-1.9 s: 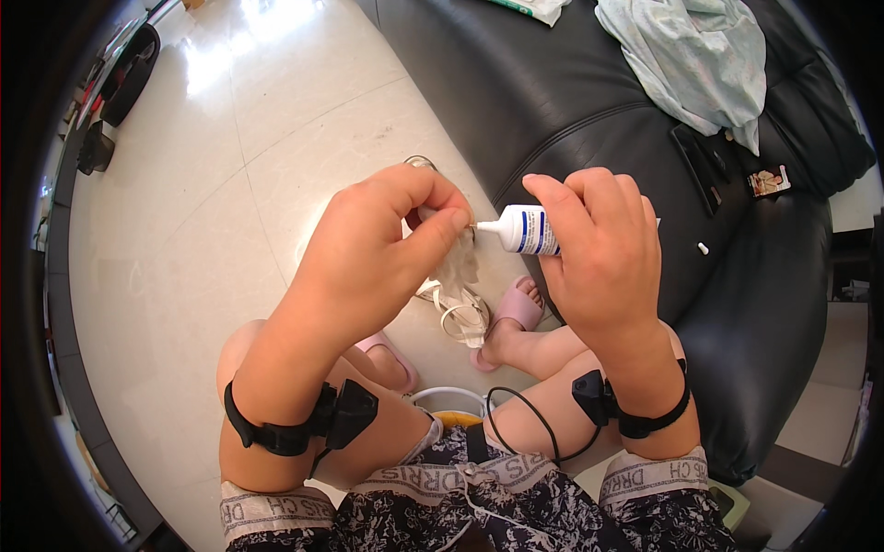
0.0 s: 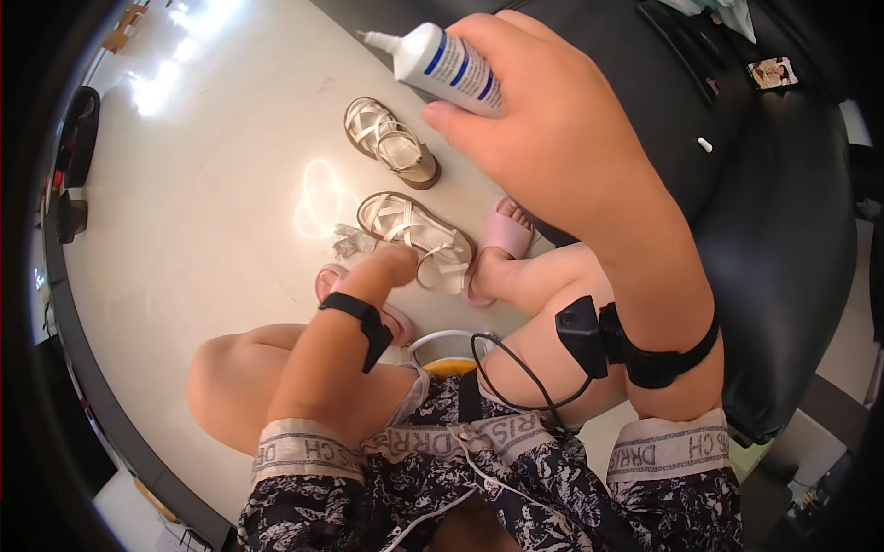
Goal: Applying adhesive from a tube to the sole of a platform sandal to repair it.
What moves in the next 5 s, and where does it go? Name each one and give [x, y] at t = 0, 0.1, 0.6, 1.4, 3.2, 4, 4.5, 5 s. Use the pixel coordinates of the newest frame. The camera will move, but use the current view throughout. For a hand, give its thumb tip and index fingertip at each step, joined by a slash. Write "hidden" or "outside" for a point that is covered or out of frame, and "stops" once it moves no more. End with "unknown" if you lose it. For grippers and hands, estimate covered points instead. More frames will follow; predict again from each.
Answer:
white and blue adhesive tube: [467, 77] [483, 78] [447, 102] [427, 75] [514, 115] [570, 36] [545, 93] [723, 77]
beige platform sandal: [417, 237] [417, 237] [418, 222] [420, 187] [407, 42] [283, 58] [252, 99] outside
left hand: [406, 269]/[407, 269] [410, 286]/[409, 287] [428, 245]/[430, 253] [395, 194]/[417, 194] [395, 149]/[389, 37] [349, 143]/[318, 79] [355, 193]/[320, 135] [446, 34]/outside
right hand: [454, 97]/[461, 48] [459, 97]/[470, 55] [452, 124]/[461, 86] [434, 107]/[451, 72] [476, 35]/[458, 63] [541, 36]/outside [528, 39]/outside [645, 56]/outside

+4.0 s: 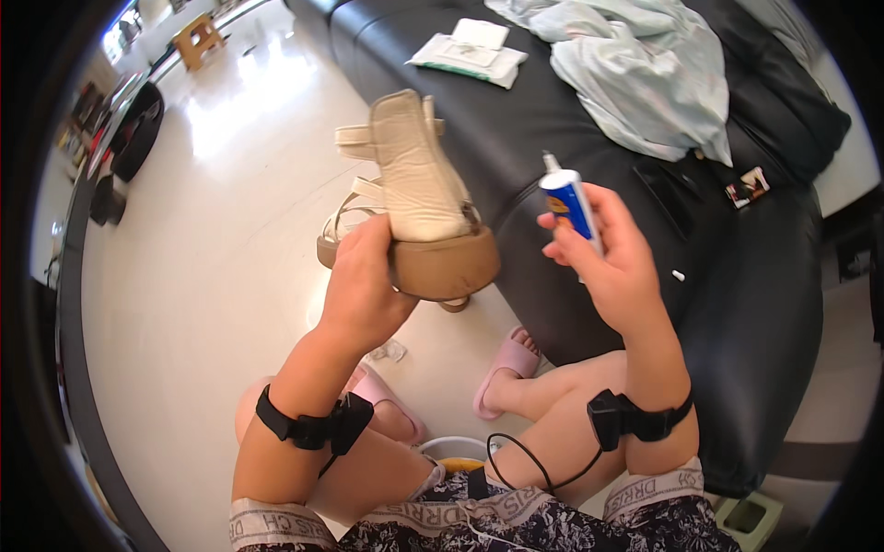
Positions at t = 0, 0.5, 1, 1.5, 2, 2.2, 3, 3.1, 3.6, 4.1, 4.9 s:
white and blue adhesive tube: [576, 221] [559, 263] [654, 248] [637, 223] [635, 214] [619, 218] [697, 209] [693, 206] [702, 209] [720, 218] [735, 213]
beige platform sandal: [414, 214] [401, 238] [534, 152] [567, 147] [565, 146] [548, 145] [542, 131] [544, 130] [561, 164] [574, 168] [581, 139]
left hand: [425, 273]/[413, 222] [422, 309]/[405, 262] [505, 215]/[528, 175] [539, 184]/[565, 152] [590, 223]/[565, 149] [595, 176]/[568, 139] [569, 131]/[556, 112] [577, 131]/[566, 115] [605, 220]/[576, 214] [603, 207]/[597, 182] [605, 136]/[596, 140]
right hand: [560, 224]/[560, 187] [554, 234]/[545, 186] [609, 250]/[670, 170] [602, 213]/[651, 174] [599, 213]/[648, 164] [593, 224]/[635, 166] [723, 229]/[694, 157] [722, 246]/[693, 153] [725, 246]/[707, 157] [744, 233]/[699, 157] [753, 244]/[733, 171]

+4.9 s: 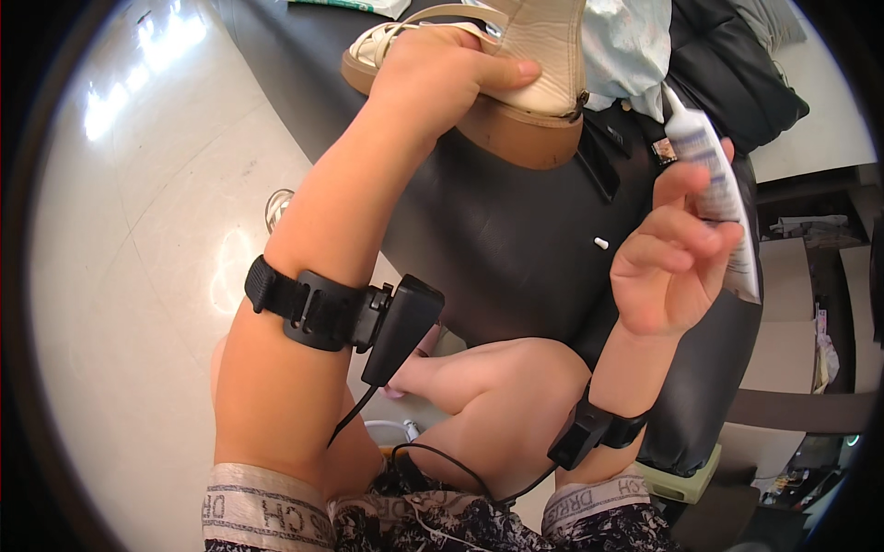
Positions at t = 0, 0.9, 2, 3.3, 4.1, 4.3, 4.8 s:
white and blue adhesive tube: [716, 190] [617, 152] [622, 153] [550, 186] [606, 171] stops
beige platform sandal: [490, 76] [473, 104] [473, 100] [480, 90] [453, 115] [441, 117] [451, 123]
left hand: [532, 68]/[516, 74] [515, 167]/[513, 154] [532, 188]/[517, 141] [508, 131]/[502, 97] [495, 189]/[491, 167] [484, 194]/[481, 169] [511, 180]/[500, 156]
right hand: [739, 236]/[716, 137] [607, 137]/[585, 128] [639, 139]/[612, 129] [550, 167]/[569, 159] [524, 194]/[519, 211] [530, 177]/[518, 195] [563, 166]/[558, 177]

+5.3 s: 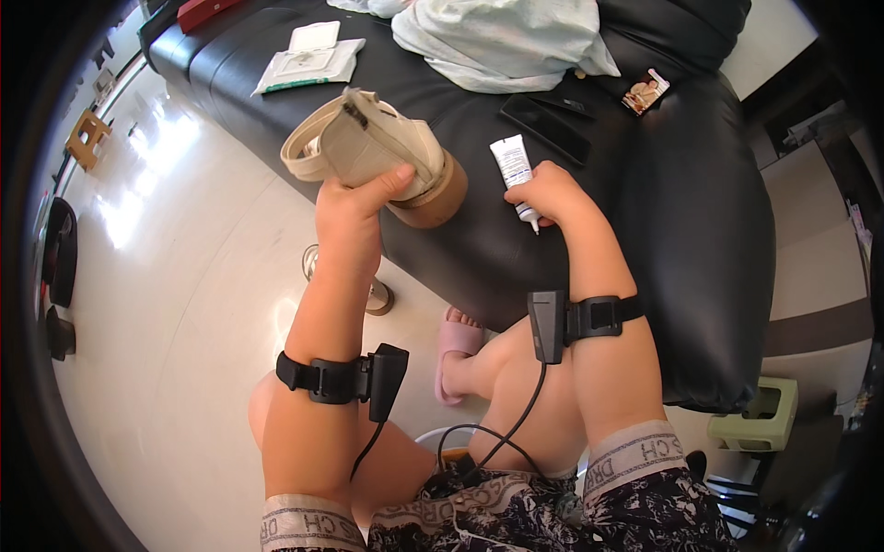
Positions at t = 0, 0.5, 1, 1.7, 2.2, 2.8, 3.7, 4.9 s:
white and blue adhesive tube: [517, 178] [426, 175] [361, 225] [391, 200] [414, 150] [402, 154] [388, 159] [377, 166]
beige platform sandal: [380, 155] [327, 169] [300, 204] [319, 208] [321, 210] [318, 212] [333, 211] [340, 210]
left hand: [409, 168]/[389, 134] [316, 174]/[313, 150] [329, 233]/[298, 192] [313, 217]/[315, 202] [315, 228]/[311, 206] [306, 239]/[302, 213] [329, 232]/[324, 217] [351, 223]/[349, 217]
right hand: [512, 197]/[529, 184] [428, 184]/[408, 179] [366, 254]/[361, 230] [393, 227]/[395, 212] [417, 153]/[414, 153] [403, 159]/[396, 170] [355, 183]/[371, 163] [357, 177]/[376, 167]

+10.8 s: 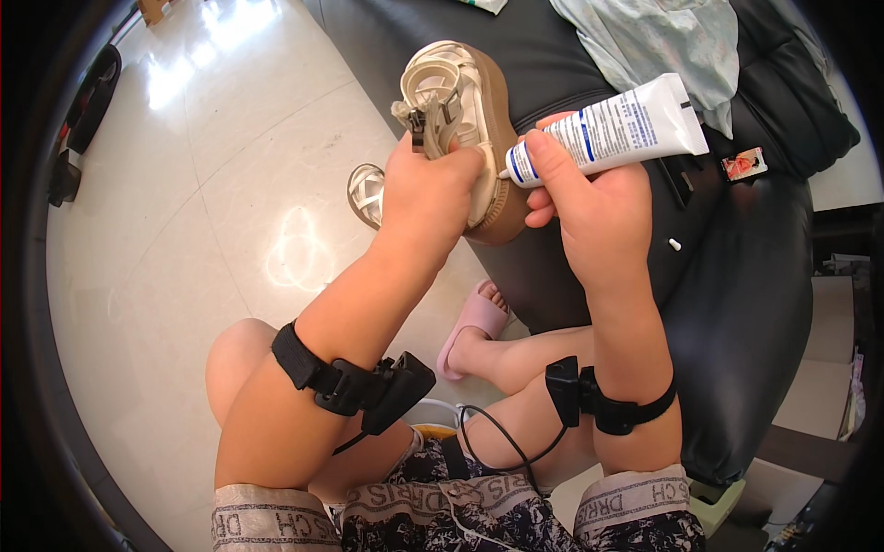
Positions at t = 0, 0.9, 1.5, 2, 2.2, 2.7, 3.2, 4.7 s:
white and blue adhesive tube: [608, 134] [605, 138] [607, 141] [609, 140] [611, 143] [614, 148] [613, 149] [640, 157]
beige platform sandal: [463, 137] [462, 137] [463, 137] [464, 137] [463, 137] [465, 136] [464, 137] [480, 124]
left hand: [471, 152]/[467, 143] [471, 152]/[467, 143] [473, 151]/[469, 140] [474, 151]/[471, 139] [473, 150]/[471, 138] [475, 149]/[472, 138] [476, 150]/[472, 137] [492, 63]/[487, 87]
right hand: [536, 134]/[534, 138] [532, 140]/[531, 143] [536, 143]/[531, 145] [539, 138]/[536, 141] [540, 139]/[535, 141] [542, 148]/[539, 147] [543, 149]/[539, 152] [599, 133]/[580, 124]

